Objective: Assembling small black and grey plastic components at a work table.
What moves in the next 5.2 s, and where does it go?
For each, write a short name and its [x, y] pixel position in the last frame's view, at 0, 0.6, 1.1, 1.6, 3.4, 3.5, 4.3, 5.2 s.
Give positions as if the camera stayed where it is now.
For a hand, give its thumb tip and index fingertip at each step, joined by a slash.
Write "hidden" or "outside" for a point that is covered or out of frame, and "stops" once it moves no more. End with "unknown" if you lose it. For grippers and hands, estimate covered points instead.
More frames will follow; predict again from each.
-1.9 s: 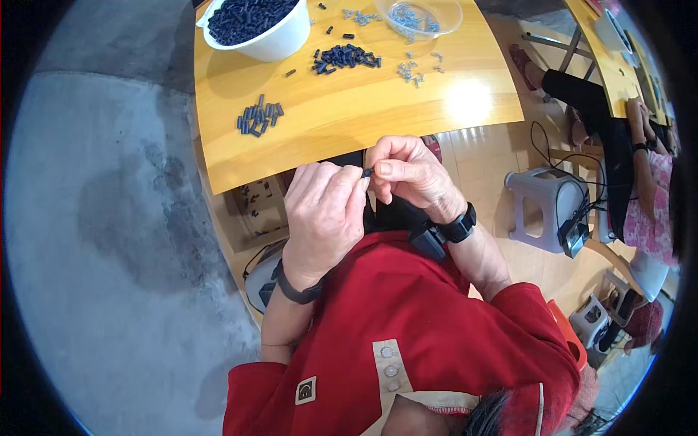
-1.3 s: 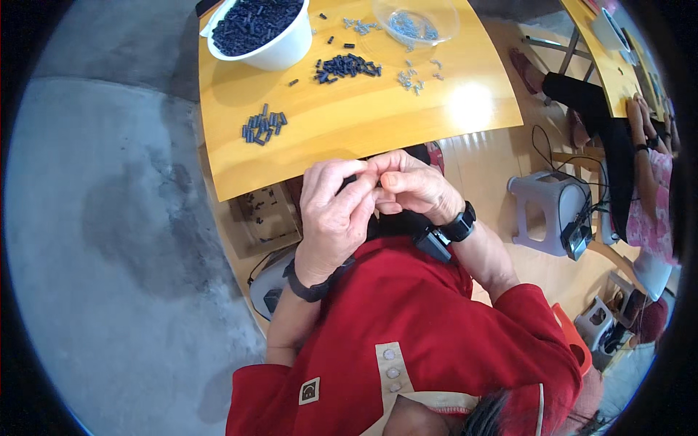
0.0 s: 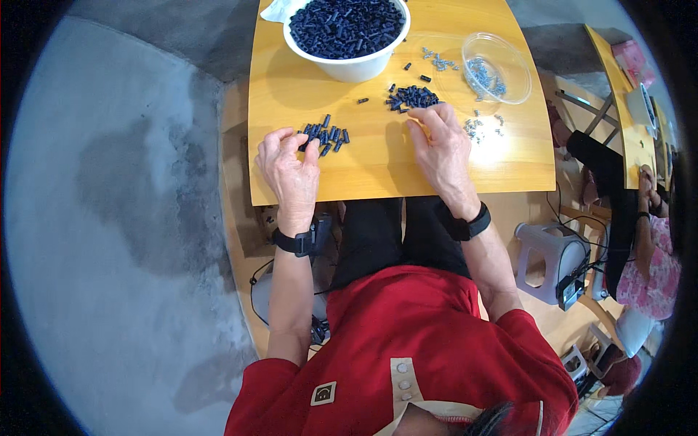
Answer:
black plastic sleeve: hidden hidden [432, 150] [431, 204] [434, 201] [434, 202] [433, 217] [425, 218]
small grey plastic insert: hidden hidden hidden hidden [492, 131] [493, 130] [445, 212] [435, 214]
left hand: [313, 143]/[303, 139] [317, 145]/[307, 136] [381, 180]/[379, 167] [425, 211]/[426, 200] [427, 204]/[428, 197] [427, 204]/[428, 197] [425, 222]/[428, 211] [419, 222]/[420, 214]
right hand: [413, 124]/[413, 114] [408, 120]/[404, 111] [444, 144]/[436, 141] [448, 201]/[437, 194] [499, 138]/[501, 134] [499, 137]/[502, 134] [456, 214]/[451, 205] [445, 215]/[441, 211]

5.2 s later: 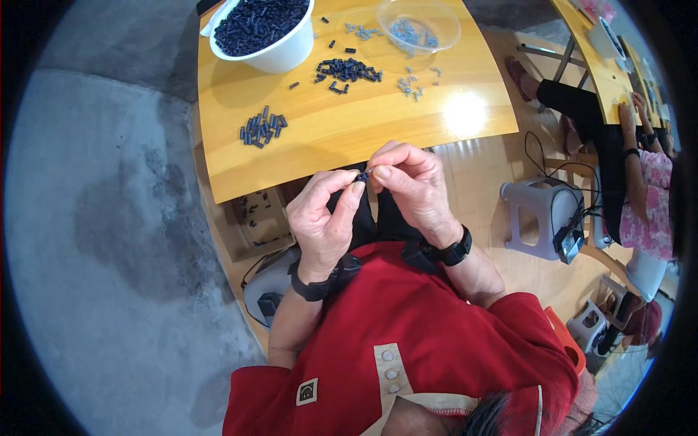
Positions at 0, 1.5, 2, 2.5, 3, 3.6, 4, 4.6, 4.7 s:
black plastic sleeve: [361, 178] [294, 170] [301, 172] [358, 176] [372, 183] [374, 182] [372, 178] [378, 191] [375, 193]
small grey plastic insert: [369, 171] [298, 167] [305, 169] [363, 176] hidden hidden hidden hidden hidden
small black plastic plug: [293, 85] [293, 85] [325, 117] [370, 167] [388, 178] [383, 180] [381, 175] [384, 190] hidden
left hand: [357, 183]/[354, 174] [292, 177]/[287, 169] [299, 180]/[295, 172] [354, 183]/[352, 171] [368, 189]/[367, 178] [366, 186]/[365, 178] [365, 183]/[365, 176] [375, 195]/[371, 184] [372, 196]/[369, 183]
right hand: [379, 170]/[374, 167] [316, 114]/[302, 89] [323, 129]/[316, 119] [379, 161]/[384, 149] [404, 174]/[405, 160] [399, 176]/[399, 165] [400, 151]/[388, 159] [395, 178]/[367, 193] [390, 179]/[370, 195]

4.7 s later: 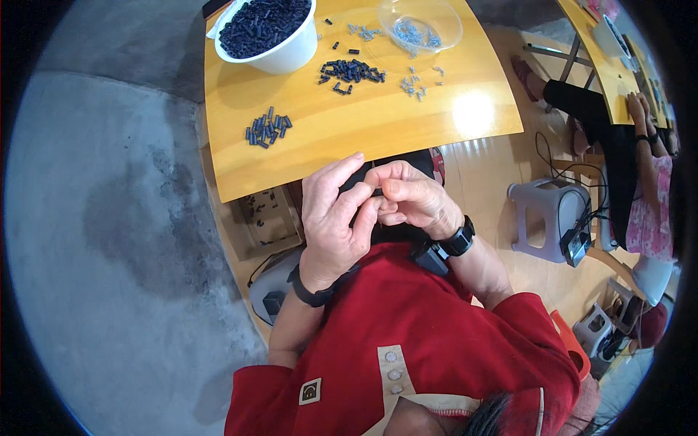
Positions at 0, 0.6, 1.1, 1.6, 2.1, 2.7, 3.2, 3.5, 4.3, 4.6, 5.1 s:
black plastic sleeve: [376, 193] [332, 168] [302, 152] hidden hidden hidden hidden hidden hidden hidden hidden
black plastic sleeve: hidden hidden hidden hidden [373, 80] [376, 157] [373, 168] [369, 170] stops
small grey plastic insert: hidden hidden hidden hidden hidden [439, 83] [439, 83] [439, 83] [439, 83] [430, 99] [406, 139]
left hand: [374, 196]/[370, 183] [366, 196]/[364, 183] [301, 159]/[296, 152] [274, 129]/[267, 122] [286, 133]/[278, 122] [364, 166]/[362, 151] [369, 176]/[367, 165] [363, 177]/[361, 164] [364, 178]/[363, 169] stops
right hand: [391, 179]/[371, 195] [368, 187]/[370, 193] [346, 156]/[344, 164] [374, 82]/[374, 72] [376, 87]/[375, 74] [386, 157]/[377, 144] [379, 170]/[368, 159] [376, 173]/[370, 168] [424, 119]/[424, 114] [445, 90]/[441, 83] [416, 139]/[408, 130]

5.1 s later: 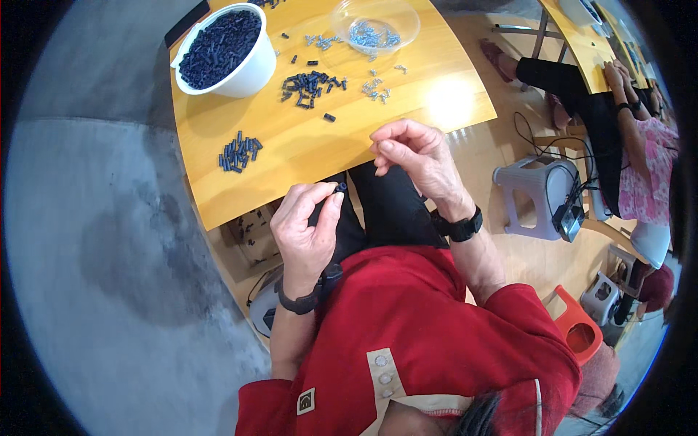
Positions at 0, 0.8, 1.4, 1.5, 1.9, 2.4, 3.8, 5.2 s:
black plastic sleeve: [340, 187] [345, 200] [348, 201] [347, 203] [321, 188] [312, 186] [345, 194] [347, 195]
small grey plastic insert: [372, 147] [349, 197] hidden hidden hidden hidden hidden hidden
small black plastic plug: [345, 85] [345, 85] [345, 85] [345, 85] [345, 85] [334, 79] [355, 192] [352, 193]
left hand: [334, 192]/[331, 185] [338, 206]/[336, 197] [340, 204]/[339, 197] [341, 205]/[340, 198] [315, 194]/[311, 190] [309, 191]/[304, 187] [337, 200]/[334, 193] [339, 201]/[338, 196]
right hand: [383, 145]/[374, 137] [362, 198]/[357, 189] [356, 198]/[354, 189] [358, 197]/[355, 196] [342, 129]/[340, 124] [346, 97]/[336, 91] [367, 189]/[359, 183] [362, 183]/[355, 189]

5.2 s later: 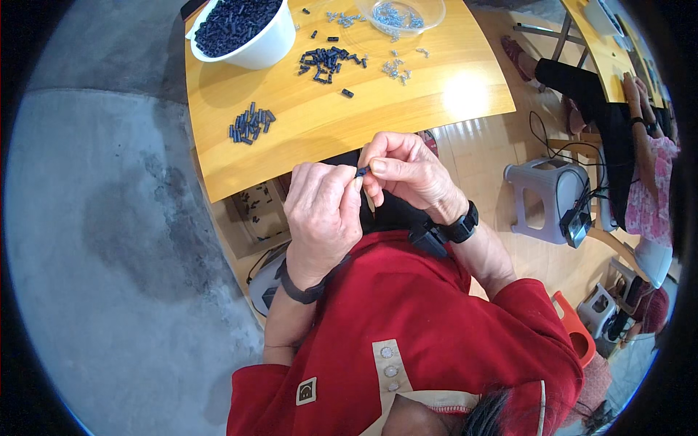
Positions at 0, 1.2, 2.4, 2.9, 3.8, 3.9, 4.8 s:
black plastic sleeve: [361, 172] hidden [265, 140] hidden hidden hidden hidden
black plastic sleeve: [347, 93] [347, 93] [347, 93] [353, 150] [355, 158] [355, 153] [353, 149]
small black plastic plug: [368, 169] hidden [263, 128] hidden hidden hidden hidden
left hand: [352, 177]/[352, 172] [356, 184]/[356, 172] [270, 145]/[259, 143] [332, 158]/[329, 148] [351, 164]/[348, 151] stops
right hand: [377, 161]/[370, 167] [363, 177]/[352, 181] [357, 100]/[361, 95] [366, 147]/[355, 146] [361, 157]/[360, 161] [386, 122]/[387, 118] [415, 71]/[416, 68]

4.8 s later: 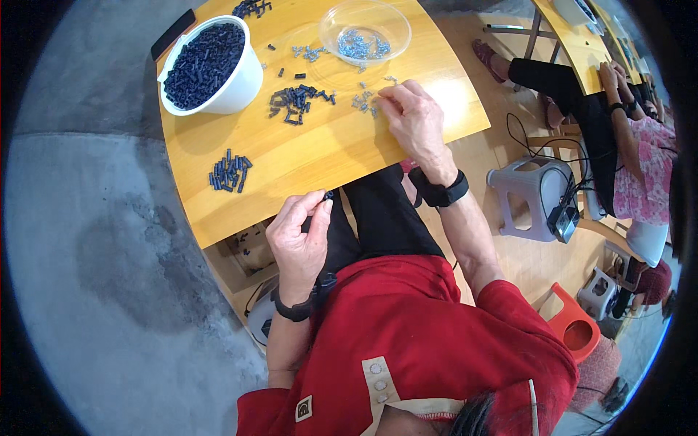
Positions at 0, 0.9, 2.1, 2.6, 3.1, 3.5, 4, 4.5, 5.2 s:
black plastic sleeve: [328, 195] [331, 197] [327, 231] [325, 231] [306, 215] [295, 210] [304, 213] [307, 215] [322, 224]
small grey plastic insert: [375, 99] [378, 105] [336, 211] [327, 208] [319, 205] [314, 203] [319, 204] [321, 206] [333, 210]
small black plastic plug: hidden hidden [331, 98] [331, 98] [331, 98] [331, 98] hidden hidden [345, 197]
left hand: [326, 202]/[322, 192] [327, 203]/[324, 194] [328, 223]/[324, 211] [326, 222]/[323, 213] [315, 212]/[312, 205] [308, 212]/[304, 202] [314, 212]/[309, 204] [315, 214]/[310, 204] [326, 217]/[322, 208]
right hand: [384, 100]/[385, 96] [385, 104]/[389, 101] [343, 215]/[342, 209] [341, 221]/[344, 213] [328, 161]/[330, 158] [346, 106]/[339, 97] [345, 114]/[338, 110] [339, 119]/[338, 116] [359, 196]/[346, 186]

